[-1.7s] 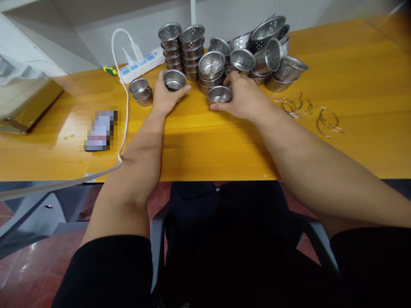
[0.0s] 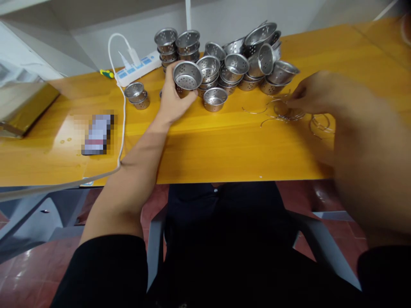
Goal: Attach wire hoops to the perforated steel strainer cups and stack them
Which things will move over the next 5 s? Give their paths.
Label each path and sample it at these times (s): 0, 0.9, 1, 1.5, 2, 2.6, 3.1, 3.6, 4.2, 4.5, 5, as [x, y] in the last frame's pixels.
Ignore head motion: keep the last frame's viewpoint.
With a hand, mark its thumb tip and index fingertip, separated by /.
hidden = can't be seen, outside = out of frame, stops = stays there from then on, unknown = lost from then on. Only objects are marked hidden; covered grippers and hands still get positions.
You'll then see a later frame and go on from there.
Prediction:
perforated steel strainer cup: [187, 78] [192, 85] [193, 83] [198, 88] [204, 89] [204, 90] [204, 91] [203, 91] [201, 91] [199, 88] [195, 86]
thin wire hoop: [282, 101] [219, 62] [217, 70] [212, 79] [210, 83] [210, 84] [209, 83] [207, 91] [204, 90] [201, 91] [195, 90]
left hand: [198, 89]/[187, 61] [209, 101]/[193, 72] [209, 99]/[194, 69] [214, 101]/[199, 77] [217, 108]/[203, 77] [221, 106]/[204, 78] [215, 105]/[204, 80] [215, 108]/[206, 82] [216, 103]/[203, 81] [212, 102]/[201, 77] [205, 102]/[196, 74]
right hand: [284, 108]/[290, 107] [216, 67]/[216, 62] [215, 71]/[216, 68] [204, 81]/[214, 82] [202, 83]/[213, 88] [200, 82]/[213, 86] [205, 74]/[210, 81] [209, 96]/[213, 92] [202, 93]/[208, 87] [206, 93]/[206, 90] [207, 97]/[202, 92]

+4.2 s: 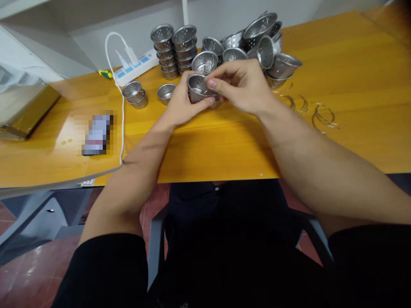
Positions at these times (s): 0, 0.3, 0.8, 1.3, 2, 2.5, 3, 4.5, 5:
perforated steel strainer cup: [200, 88] [196, 85] [193, 83] [180, 83] [182, 88] [175, 85] stops
perforated steel strainer cup: [214, 98] [214, 98] [214, 98] [214, 98] [209, 98] [197, 95] [195, 91] [196, 87] [194, 87]
thin wire hoop: hidden hidden hidden hidden hidden hidden hidden [291, 90] [257, 80]
left hand: [215, 100]/[202, 78] [211, 99]/[199, 74] [204, 99]/[194, 71] [191, 90]/[178, 73] [189, 90]/[177, 70] [212, 105]/[202, 77] [206, 108]/[198, 79] [211, 104]/[201, 73] [209, 108]/[199, 79]
right hand: [199, 90]/[206, 84] [204, 90]/[204, 87] [205, 94]/[201, 89] [224, 81]/[215, 79] [213, 107]/[217, 106] [204, 107]/[209, 102] [276, 106]/[288, 105] [289, 98]/[298, 94] unknown

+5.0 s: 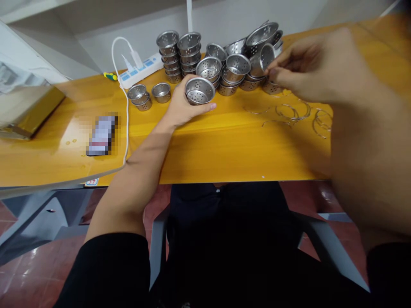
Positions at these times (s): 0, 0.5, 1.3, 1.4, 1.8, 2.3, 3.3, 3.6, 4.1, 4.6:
perforated steel strainer cup: [200, 92] [204, 92] [202, 93] [201, 93] [203, 91] [203, 91] [208, 97] [211, 98] [203, 95] [207, 97]
thin wire hoop: [259, 84] [222, 72] [219, 76] [218, 76] [219, 77] [217, 81] [216, 88] [216, 90] [208, 93] [209, 98]
left hand: [212, 111]/[202, 83] [212, 110]/[205, 80] [215, 109]/[204, 85] [215, 111]/[203, 85] [213, 105]/[204, 80] [213, 111]/[204, 81] [218, 119]/[209, 86] [221, 119]/[211, 88] [216, 105]/[211, 91] [216, 114]/[211, 89]

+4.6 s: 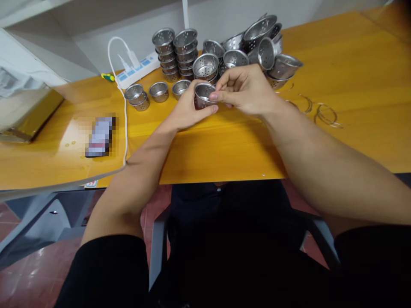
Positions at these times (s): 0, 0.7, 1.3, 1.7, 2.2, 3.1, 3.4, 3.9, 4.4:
perforated steel strainer cup: [204, 95] [200, 93] [200, 93] [206, 97] [213, 97] stops
perforated steel strainer cup: [159, 92] [159, 92] [159, 92] [159, 92] [159, 92] hidden hidden [161, 90] [165, 80]
left hand: [213, 112]/[209, 87] [215, 105]/[203, 82] [212, 107]/[204, 84] [208, 113]/[200, 90] [192, 100]/[175, 74] [184, 91]/[172, 71] unknown
right hand: [199, 99]/[214, 94] [203, 97]/[207, 94] [202, 110]/[199, 105] [214, 107]/[211, 104] [216, 108]/[218, 103] [213, 106]/[223, 102] [215, 107]/[227, 95] [212, 103]/[221, 100] [208, 102]/[219, 102]

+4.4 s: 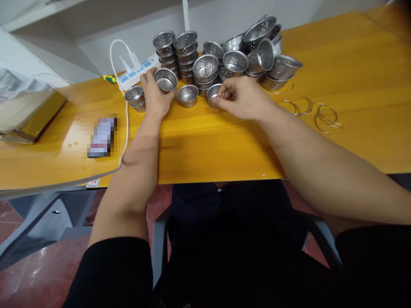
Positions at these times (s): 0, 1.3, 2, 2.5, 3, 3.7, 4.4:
perforated steel strainer cup: [187, 96] [187, 96] [195, 116] [190, 112] [185, 100] [182, 93] [182, 93]
perforated steel strainer cup: [215, 96] [200, 96] [195, 104] [191, 99] [185, 87] [184, 81] [184, 81]
perforated steel strainer cup: [166, 81] [164, 76] [177, 81] [154, 74] [155, 74] [162, 70] [197, 97]
left hand: [170, 96]/[159, 72] [175, 65]/[165, 75] [188, 70]/[177, 77] [171, 62]/[153, 72] [167, 63]/[156, 70] [181, 74]/[160, 65] [212, 112]/[199, 93]
right hand: [208, 102]/[219, 102] [199, 111]/[208, 106] [195, 120]/[202, 113] [193, 134]/[190, 126] [192, 131]/[184, 113] [218, 114]/[215, 114] [255, 111]/[257, 111]

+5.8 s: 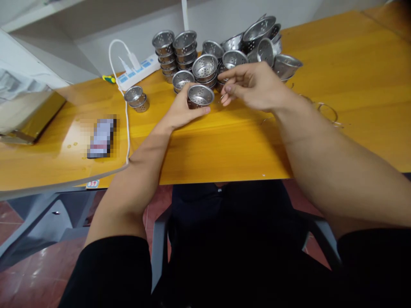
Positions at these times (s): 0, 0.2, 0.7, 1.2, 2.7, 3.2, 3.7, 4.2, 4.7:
perforated steel strainer cup: [200, 98] [205, 103] [209, 107] [204, 99] [207, 96] [209, 97] [204, 95] [205, 96] [201, 94]
thin wire hoop: [220, 89] [219, 91] [215, 95] [212, 90] [214, 86] [213, 87] [208, 98] [207, 100] [202, 96]
left hand: [211, 112]/[203, 88] [211, 120]/[210, 98] [215, 124]/[216, 105] [210, 112]/[211, 98] [219, 113]/[210, 84] [223, 108]/[209, 87] [217, 111]/[210, 86] [219, 112]/[209, 86] [211, 105]/[204, 81]
right hand: [218, 90]/[214, 83] [215, 92]/[216, 88] [207, 94]/[210, 91] [214, 93]/[216, 83] [204, 89]/[215, 91] [206, 88]/[210, 89] [209, 101]/[215, 95] [205, 104]/[214, 96] [209, 101]/[208, 97]

